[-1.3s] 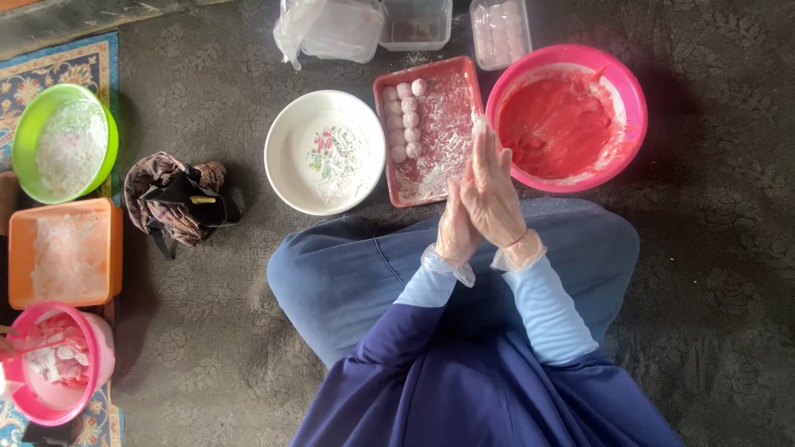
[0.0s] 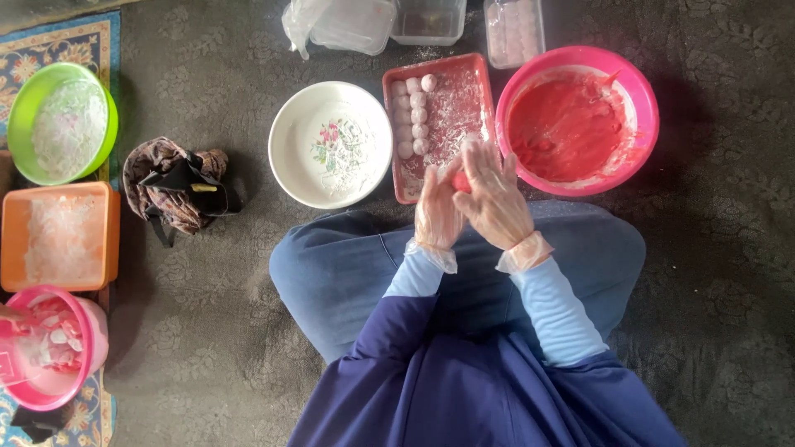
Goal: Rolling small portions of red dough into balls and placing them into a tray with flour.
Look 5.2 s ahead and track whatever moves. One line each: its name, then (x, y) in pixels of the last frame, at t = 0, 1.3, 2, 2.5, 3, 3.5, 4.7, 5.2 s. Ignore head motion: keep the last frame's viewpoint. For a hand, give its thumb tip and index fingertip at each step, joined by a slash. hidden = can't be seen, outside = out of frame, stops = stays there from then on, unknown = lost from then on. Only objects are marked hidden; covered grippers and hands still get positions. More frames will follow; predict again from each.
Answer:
small red dough ball: (461, 181) (412, 167) (420, 166) (434, 162) (449, 158) (441, 163) hidden (405, 191)
left hand: (427, 167)/(462, 156) (403, 160)/(413, 154) (383, 162)/(420, 152) (371, 165)/(415, 150) (407, 173)/(395, 156) (397, 158)/(393, 146) (385, 171)/(413, 136) (363, 169)/(416, 150)
right hand: (456, 191)/(464, 145) (459, 184)/(467, 182) (416, 180)/(423, 141) (394, 175)/(394, 137) (453, 150)/(451, 144) (449, 156)/(446, 149) (368, 203)/(369, 160) (390, 225)/(395, 170)

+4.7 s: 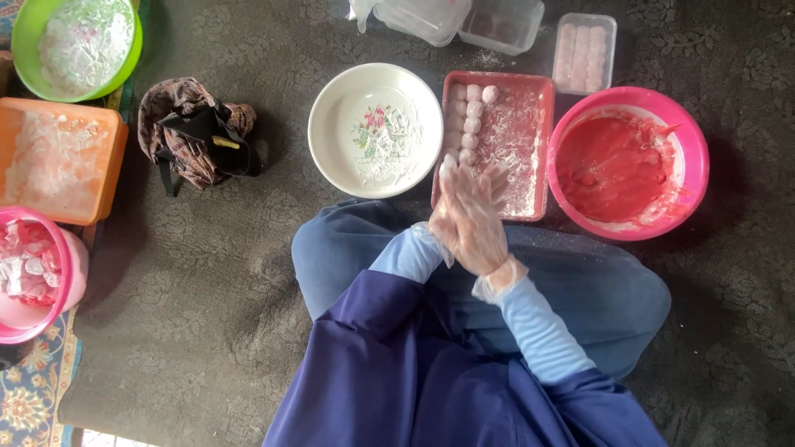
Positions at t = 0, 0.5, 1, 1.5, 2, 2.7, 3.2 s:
small red dough ball: hidden (463, 209) (485, 207) (487, 212) (488, 218) (483, 215) (481, 214)
left hand: (448, 184)/(479, 153) (418, 174)/(473, 164) (445, 189)/(497, 187) (458, 201)/(489, 184) (447, 184)/(495, 175) (438, 184)/(482, 177) (441, 171)/(472, 171)
right hand: (429, 217)/(440, 172) (449, 245)/(467, 189) (471, 219)/(497, 172) (446, 265)/(466, 214) (472, 244)/(499, 199) (472, 239)/(499, 194) (476, 217)/(478, 202)

